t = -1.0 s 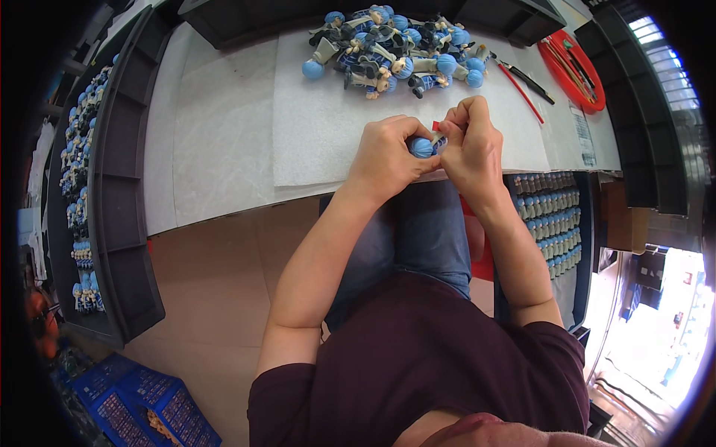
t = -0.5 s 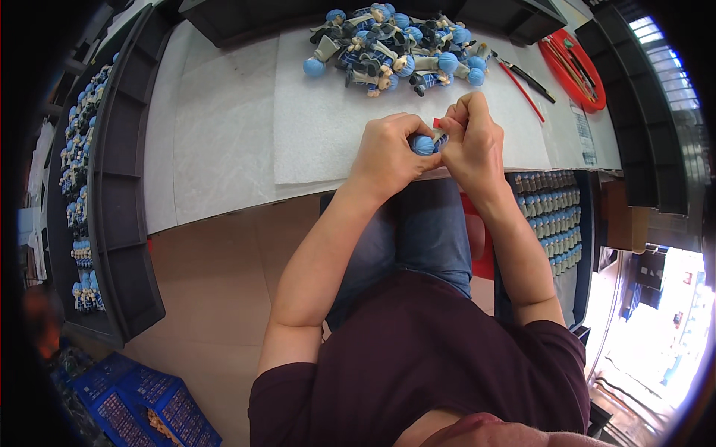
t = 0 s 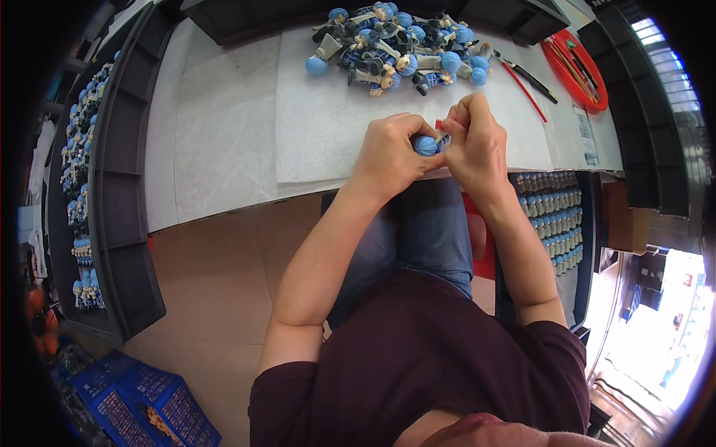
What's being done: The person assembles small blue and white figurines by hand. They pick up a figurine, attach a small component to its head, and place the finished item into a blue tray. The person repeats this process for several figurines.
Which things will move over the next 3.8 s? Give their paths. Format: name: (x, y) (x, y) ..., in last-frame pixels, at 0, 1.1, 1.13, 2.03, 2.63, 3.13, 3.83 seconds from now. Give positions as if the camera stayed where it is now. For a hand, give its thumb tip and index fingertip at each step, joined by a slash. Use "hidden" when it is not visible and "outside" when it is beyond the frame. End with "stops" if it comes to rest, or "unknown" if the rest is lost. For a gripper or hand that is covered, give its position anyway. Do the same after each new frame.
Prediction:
blue-haired figurine: (433, 144) (435, 143) (434, 144) (435, 146) (437, 144) (430, 134) (407, 119)
small red block tool: (439, 124) (438, 122) (437, 121) (442, 127) (508, 92) (529, 104) (529, 104)
left hand: (447, 155)/(430, 137) (448, 156)/(431, 136) (447, 155)/(430, 135) (447, 154)/(431, 138) (445, 162)/(434, 140) (431, 155)/(419, 104) (390, 102)/(396, 81)
right hand: (450, 123)/(461, 114) (451, 120)/(461, 115) (451, 120)/(461, 116) (453, 120)/(465, 118) (511, 93)/(528, 93) (463, 150)/(464, 109) (421, 146)/(414, 120)

